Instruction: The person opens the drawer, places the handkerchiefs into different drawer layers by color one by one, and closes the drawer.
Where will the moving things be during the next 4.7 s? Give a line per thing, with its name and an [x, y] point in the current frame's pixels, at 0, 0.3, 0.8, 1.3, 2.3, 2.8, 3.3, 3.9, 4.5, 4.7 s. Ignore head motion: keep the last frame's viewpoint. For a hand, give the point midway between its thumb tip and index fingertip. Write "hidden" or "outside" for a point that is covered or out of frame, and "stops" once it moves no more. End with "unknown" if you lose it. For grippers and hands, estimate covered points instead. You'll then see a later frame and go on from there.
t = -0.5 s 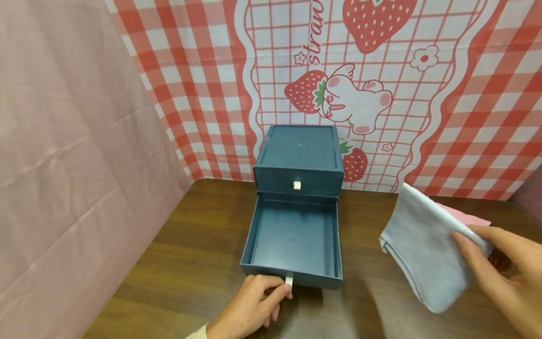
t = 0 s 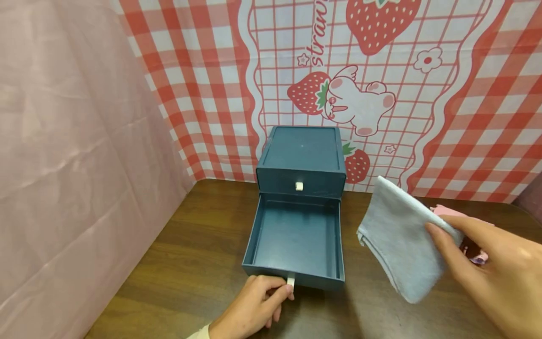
light blue handkerchief: [404, 238] [387, 232] [357, 222] [324, 224] [287, 233] [281, 235] [288, 234] [293, 234] [298, 237] [297, 237]

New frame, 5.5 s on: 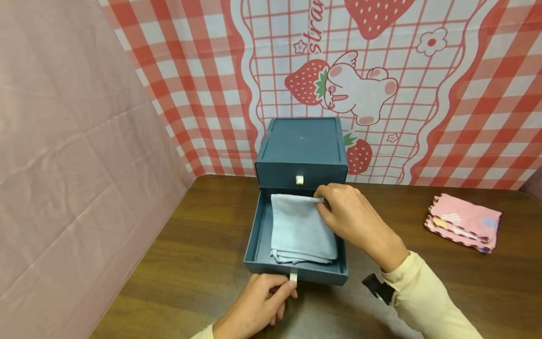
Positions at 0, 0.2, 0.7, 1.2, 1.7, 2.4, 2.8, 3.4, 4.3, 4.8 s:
light blue handkerchief: [301, 229] [300, 228] [300, 230] [296, 233] [295, 233] [292, 233] [291, 232] [286, 232] [303, 229] [303, 229]
right hand: [319, 201] [319, 200] [320, 205] [316, 208] [318, 211] [304, 236] [303, 233] [300, 236] [338, 239] [355, 233]

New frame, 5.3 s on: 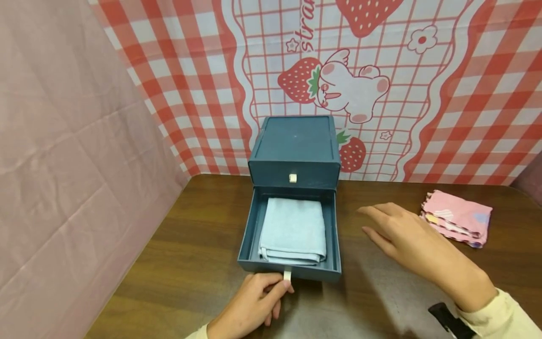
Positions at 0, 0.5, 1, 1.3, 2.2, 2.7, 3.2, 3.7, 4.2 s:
teal plastic drawer with white tab: [290, 268] [289, 269] [291, 269] [291, 268] [288, 253] [289, 249] [289, 247] [289, 244] [290, 240]
left hand: [298, 288] [296, 289] [301, 283] [299, 280] [297, 266] [298, 262] [298, 259] [298, 256] [300, 252]
right hand: [363, 220] [378, 210] [388, 204] [391, 204] [409, 197] [418, 201] [425, 206] [435, 207] [448, 204]

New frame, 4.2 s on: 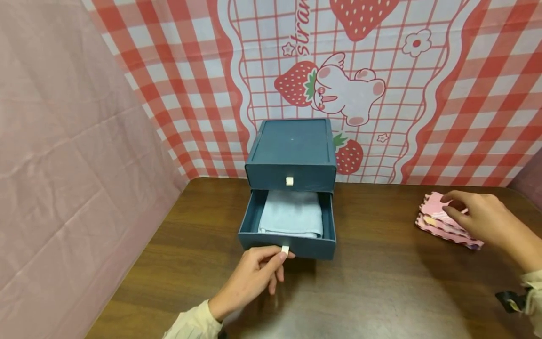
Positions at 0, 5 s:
teal plastic drawer with white tab: [287, 243] [295, 224]
left hand: [297, 255] [295, 227]

